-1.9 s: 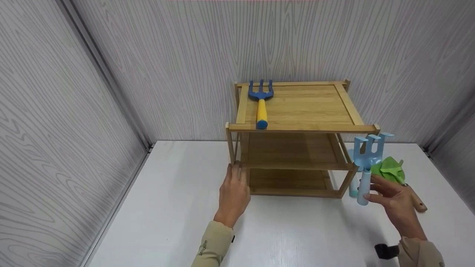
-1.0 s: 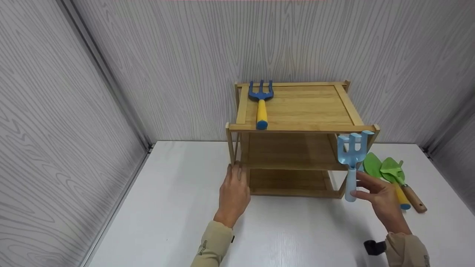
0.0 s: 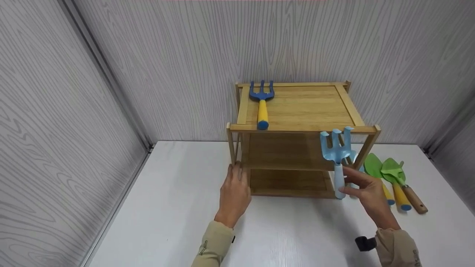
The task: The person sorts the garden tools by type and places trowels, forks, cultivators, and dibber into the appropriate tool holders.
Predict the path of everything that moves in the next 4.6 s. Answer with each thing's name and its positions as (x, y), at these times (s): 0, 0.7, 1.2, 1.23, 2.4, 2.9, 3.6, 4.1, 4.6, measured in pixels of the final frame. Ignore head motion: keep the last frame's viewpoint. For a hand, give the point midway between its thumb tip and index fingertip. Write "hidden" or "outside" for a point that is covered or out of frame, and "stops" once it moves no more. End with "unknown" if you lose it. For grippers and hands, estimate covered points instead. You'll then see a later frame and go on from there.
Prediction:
light blue garden fork: (338, 163) (331, 146) (324, 139) (323, 138) (314, 116) (310, 105) (299, 101) (295, 101) (295, 100)
right hand: (336, 174) (330, 160) (322, 155) (322, 155) (316, 128) (311, 113) (299, 105) (294, 103) (294, 104)

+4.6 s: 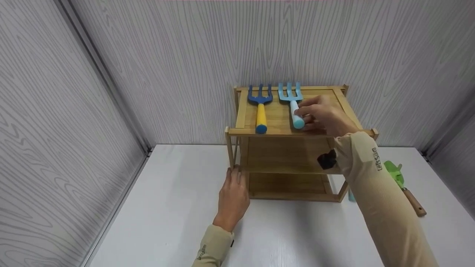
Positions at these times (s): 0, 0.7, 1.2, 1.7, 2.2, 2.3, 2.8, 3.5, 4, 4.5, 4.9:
right hand: (292, 108) (305, 105) (326, 108) (339, 111) (349, 124) (351, 126) (353, 134) (365, 148) (374, 152) (382, 157) (390, 161)

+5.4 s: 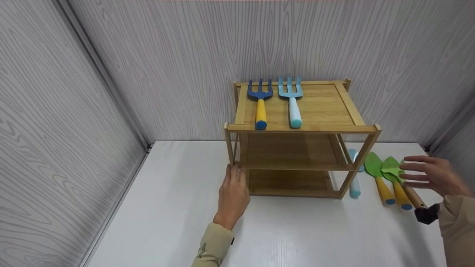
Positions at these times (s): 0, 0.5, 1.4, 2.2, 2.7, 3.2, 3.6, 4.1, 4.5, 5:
green rake with wooden handle: (405, 185) (405, 185) (405, 185) (404, 187) (402, 187) (401, 188) (405, 184) (401, 183) (395, 180) (393, 178)

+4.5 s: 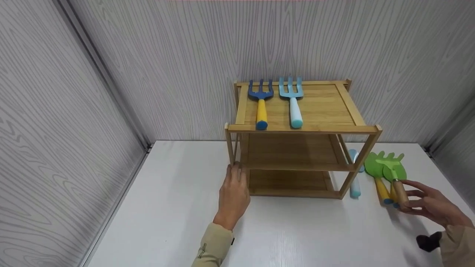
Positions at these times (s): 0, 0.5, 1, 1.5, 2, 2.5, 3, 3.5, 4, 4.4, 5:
green rake with wooden handle: (396, 180) (394, 179) (392, 180) (391, 182) (390, 180) (394, 176) (387, 176) (375, 170) (370, 167) (366, 161) (357, 152)
right hand: (398, 189) (394, 187) (391, 188) (391, 191) (388, 189) (392, 186) (384, 185) (375, 181) (371, 178) (366, 171) (356, 163)

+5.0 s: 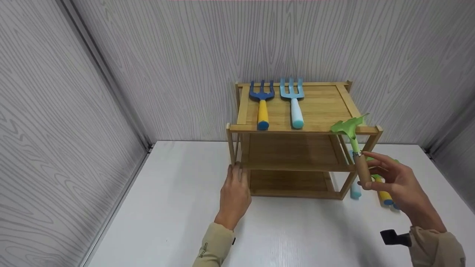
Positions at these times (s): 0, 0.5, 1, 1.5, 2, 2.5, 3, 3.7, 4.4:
green rake with wooden handle: (358, 153) (351, 144) (351, 127) (347, 112) (345, 101) (332, 100) stops
right hand: (357, 164) (352, 156) (352, 141) (353, 126) (348, 110) (340, 102) (335, 104) (382, 104) (390, 132)

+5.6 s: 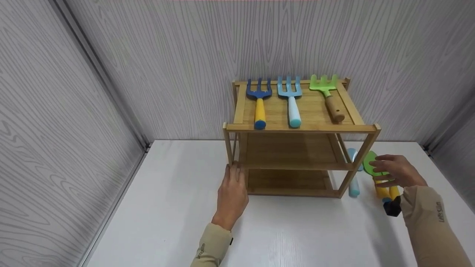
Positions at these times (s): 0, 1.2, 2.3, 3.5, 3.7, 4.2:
light blue trowel: (353, 173) (353, 173) (354, 175) (363, 176) (363, 176) (370, 180)
right hand: (371, 156) (355, 172) (352, 179) (362, 183) (363, 183) (368, 187)

